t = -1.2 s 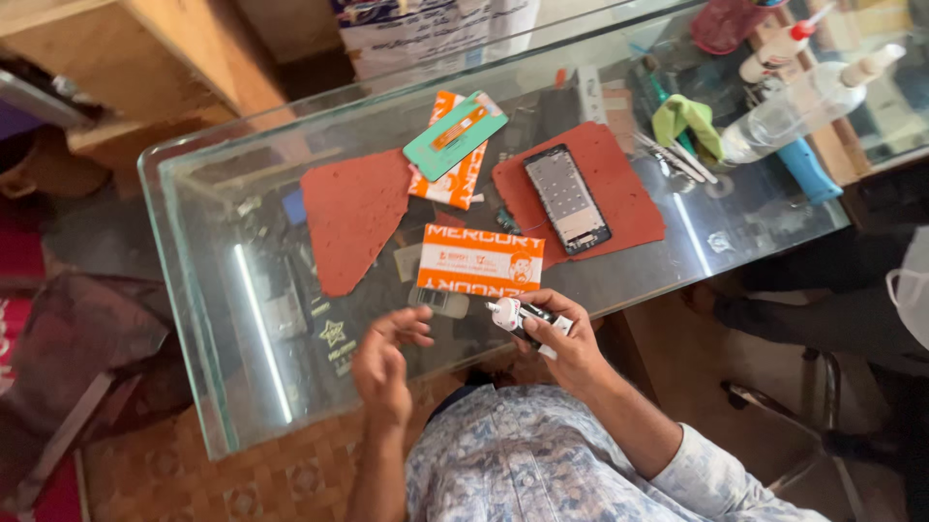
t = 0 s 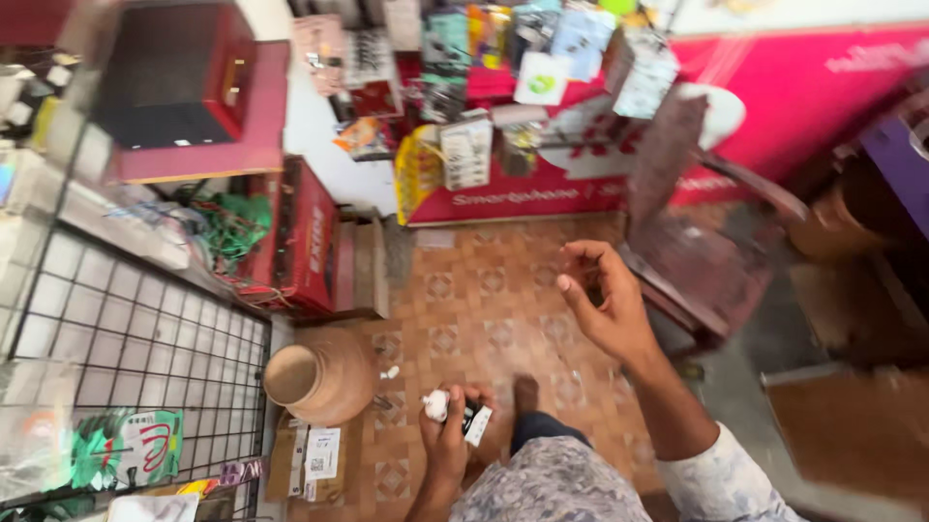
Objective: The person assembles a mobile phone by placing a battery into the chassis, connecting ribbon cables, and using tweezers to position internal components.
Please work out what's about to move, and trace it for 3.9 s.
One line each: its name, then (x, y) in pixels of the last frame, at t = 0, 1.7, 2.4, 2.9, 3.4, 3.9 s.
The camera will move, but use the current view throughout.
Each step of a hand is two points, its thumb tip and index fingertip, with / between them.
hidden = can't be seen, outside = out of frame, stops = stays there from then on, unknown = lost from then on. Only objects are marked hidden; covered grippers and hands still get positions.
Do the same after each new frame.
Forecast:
black and white glue tube: (456, 415) (348, 365) (432, 327) (565, 379) (613, 395) outside
white and green charger box: hidden outside (682, 250) outside outside outside
left hand: (459, 391)/(475, 398) (351, 342)/(365, 343) (443, 312)/(455, 316) (589, 373)/(594, 383) (655, 388)/(655, 403) outside
right hand: (562, 282)/(569, 252) outside (679, 326)/(684, 346) outside outside outside

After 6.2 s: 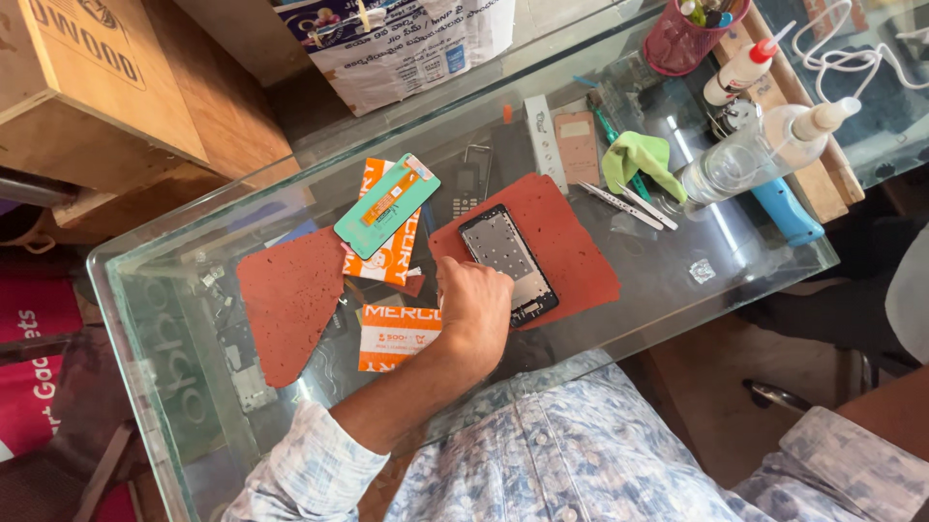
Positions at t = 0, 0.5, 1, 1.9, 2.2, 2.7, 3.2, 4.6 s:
black and white glue tube: hidden hidden (457, 268) (554, 306) (558, 306) (559, 307) (407, 372) (434, 398)
orange and white Mercury packet: (401, 339) (401, 339) (401, 339) (406, 356) (400, 358) (401, 374) (363, 398) (363, 398)
left hand: (470, 302)/(473, 305) (471, 311)/(474, 308) (485, 281)/(480, 277) (459, 359)/(462, 350) (456, 357)/(457, 348) (457, 362)/(454, 355) (393, 353)/(405, 341) (436, 370)/(409, 399)

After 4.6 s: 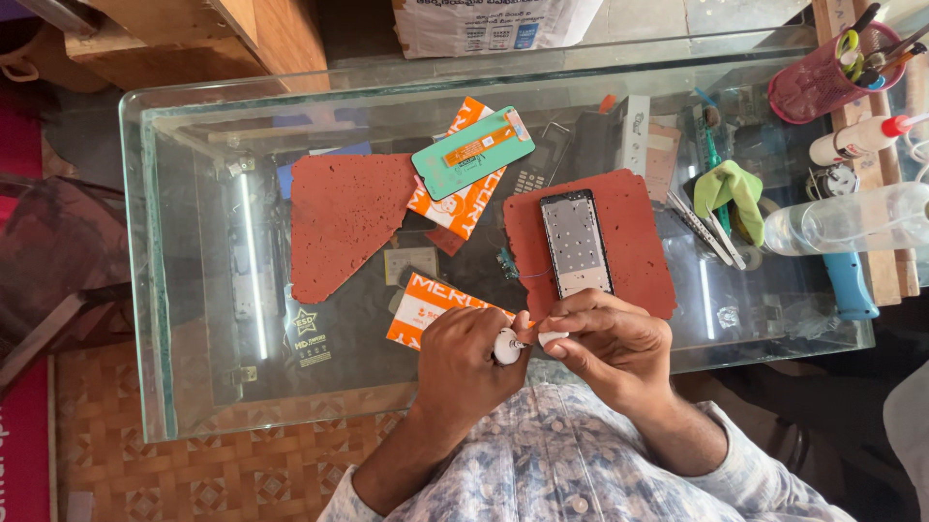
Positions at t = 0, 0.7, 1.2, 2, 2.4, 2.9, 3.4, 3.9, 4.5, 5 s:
black and white glue tube: (505, 348) (524, 342) (543, 359) (535, 379) (497, 363) (450, 343) (403, 323) stops
black phone chassis: (576, 246) (576, 246) (576, 246) (576, 246) (576, 246) (575, 250) (577, 250) (570, 253) (548, 271) (547, 271)
left hand: (531, 319)/(498, 341) (531, 327)/(512, 334) (545, 382)/(535, 367) (537, 399)/(525, 386) (545, 342)/(531, 346) (480, 308)/(423, 271) (519, 249)/(517, 227) (501, 230)/(544, 222) (469, 245)/(538, 231) (493, 247)/(541, 233)
right hand: (556, 345)/(553, 326) (542, 346)/(549, 335) (554, 369)/(554, 354) (554, 386)/(568, 377) (555, 348)/(571, 364) (555, 302)/(632, 239) (551, 290)/(628, 227) (564, 300)/(616, 228) (510, 183)/(487, 122) (504, 151)/(505, 128)

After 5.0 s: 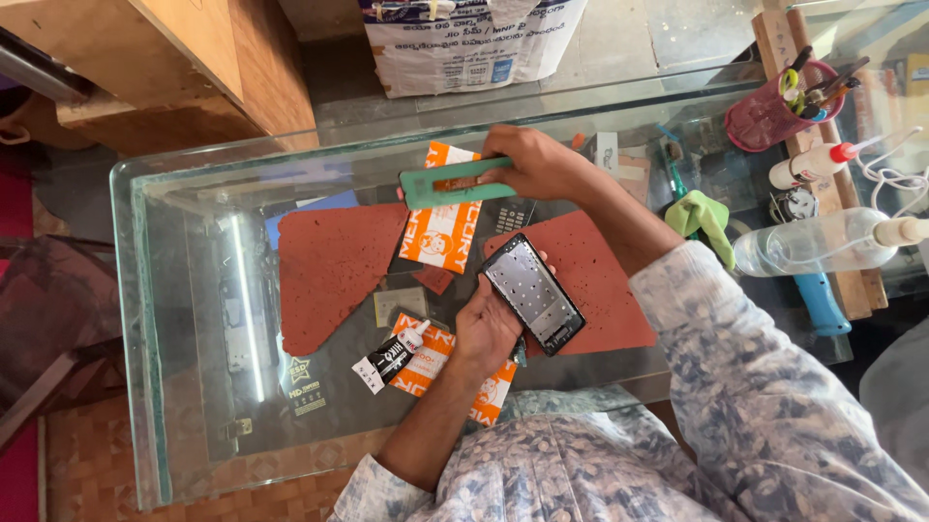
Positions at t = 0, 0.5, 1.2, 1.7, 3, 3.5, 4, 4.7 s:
black phone chassis: (533, 293) (550, 283) (567, 285) (568, 274) (576, 278) (571, 282) (569, 282) (594, 263)
replacement phone screen with green backing: (457, 183) (708, 200) (723, 241) (752, 228) (770, 286) (721, 309) (703, 319) (638, 252)
left hand: (480, 272)/(525, 256) (504, 267)/(529, 231) (520, 281)/(536, 242) (511, 275)/(519, 225) (517, 308)/(510, 236) (510, 320)/(501, 238) (507, 325)/(498, 243) (566, 282)/(549, 214)
right hand: (486, 181)/(485, 160) (694, 233)/(696, 205) (720, 294)/(700, 232) (780, 265)/(715, 219) (719, 368)/(741, 266) (699, 391)/(718, 285) (691, 399)/(703, 291) (629, 325)/(637, 240)

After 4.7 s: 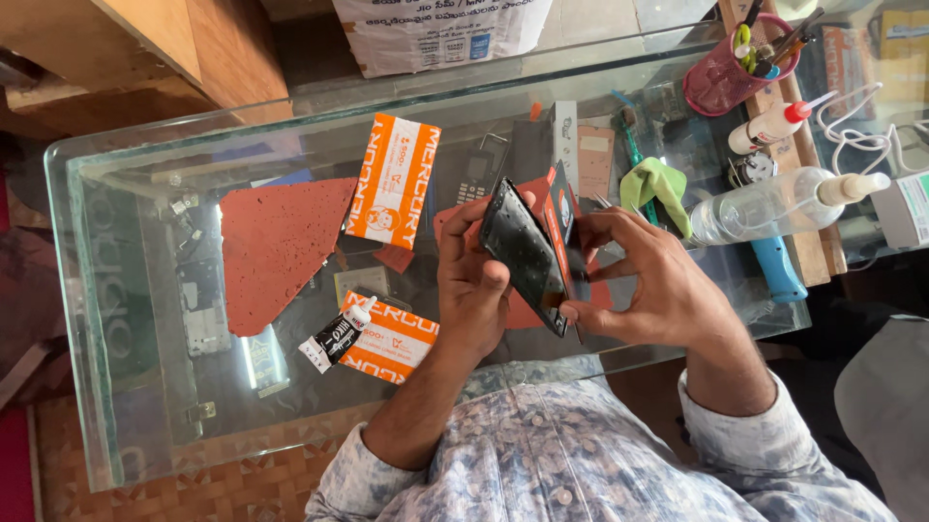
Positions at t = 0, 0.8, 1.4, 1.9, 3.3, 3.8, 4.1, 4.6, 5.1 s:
black phone chassis: (523, 255) (519, 262) (518, 263) (536, 275) (544, 297) (544, 292) (534, 282) (524, 280) (521, 280)
replacement phone screen with green backing: (563, 244) (554, 251) (549, 265) (555, 279) (559, 292) (557, 288) (543, 277) (530, 273) (525, 273)
left hand: (496, 275)/(486, 203) (500, 278)/(490, 208) (515, 296)/(501, 221) (532, 339)/(523, 246) (538, 360)/(529, 265) (541, 342)/(527, 249) (500, 266)/(496, 205) (477, 246)/(492, 204) (484, 269)/(469, 210)
right hand: (567, 316)/(577, 227) (556, 318)/(566, 231) (552, 337)/(562, 233) (556, 356)/(568, 266) (560, 374)/(567, 280) (562, 371)/(565, 266) (577, 330)/(562, 249) (570, 331)/(569, 313) (589, 326)/(589, 318)

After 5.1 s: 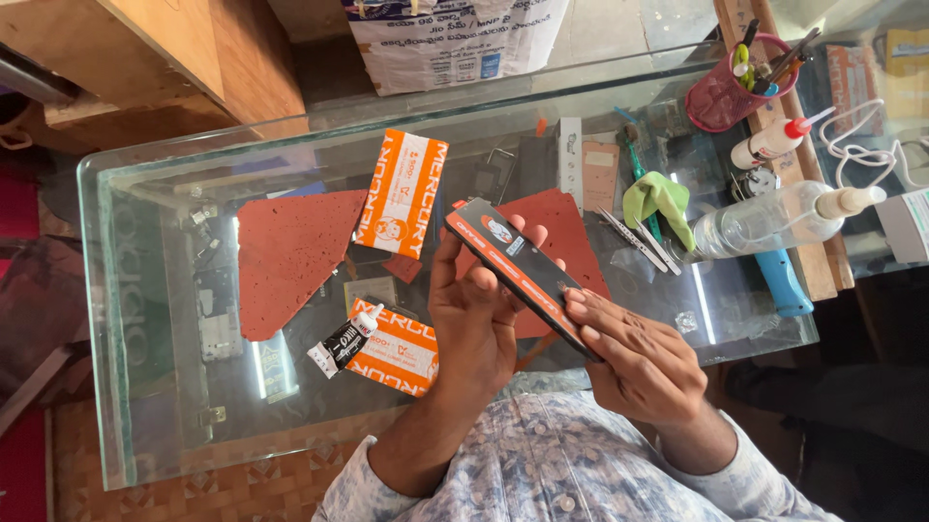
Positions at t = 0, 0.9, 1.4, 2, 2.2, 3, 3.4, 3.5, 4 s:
black phone chassis: (523, 286) (552, 308) (563, 301) (525, 284) (523, 288) (578, 244) (546, 226) (538, 253) (530, 276)
replacement phone screen with green backing: (527, 278) (557, 302) (568, 295) (526, 280) (525, 285) (577, 251) (546, 239) hidden hidden
left hand: (486, 274)/(473, 219) (549, 339)/(507, 246) (548, 332)/(521, 243) (503, 268)/(495, 236) (495, 270)/(491, 238) (513, 249)/(495, 224) (495, 237)/(485, 226) (486, 266)/(483, 255) (501, 310)/(495, 283)
right hand: (590, 330)/(590, 322) (602, 379)/(573, 333) (598, 374)/(564, 315) (557, 362)/(532, 329) (596, 353)/(609, 302) (616, 255)/(630, 240) (598, 237)/(596, 231) (588, 258)/(583, 256) (565, 295)/(566, 293)

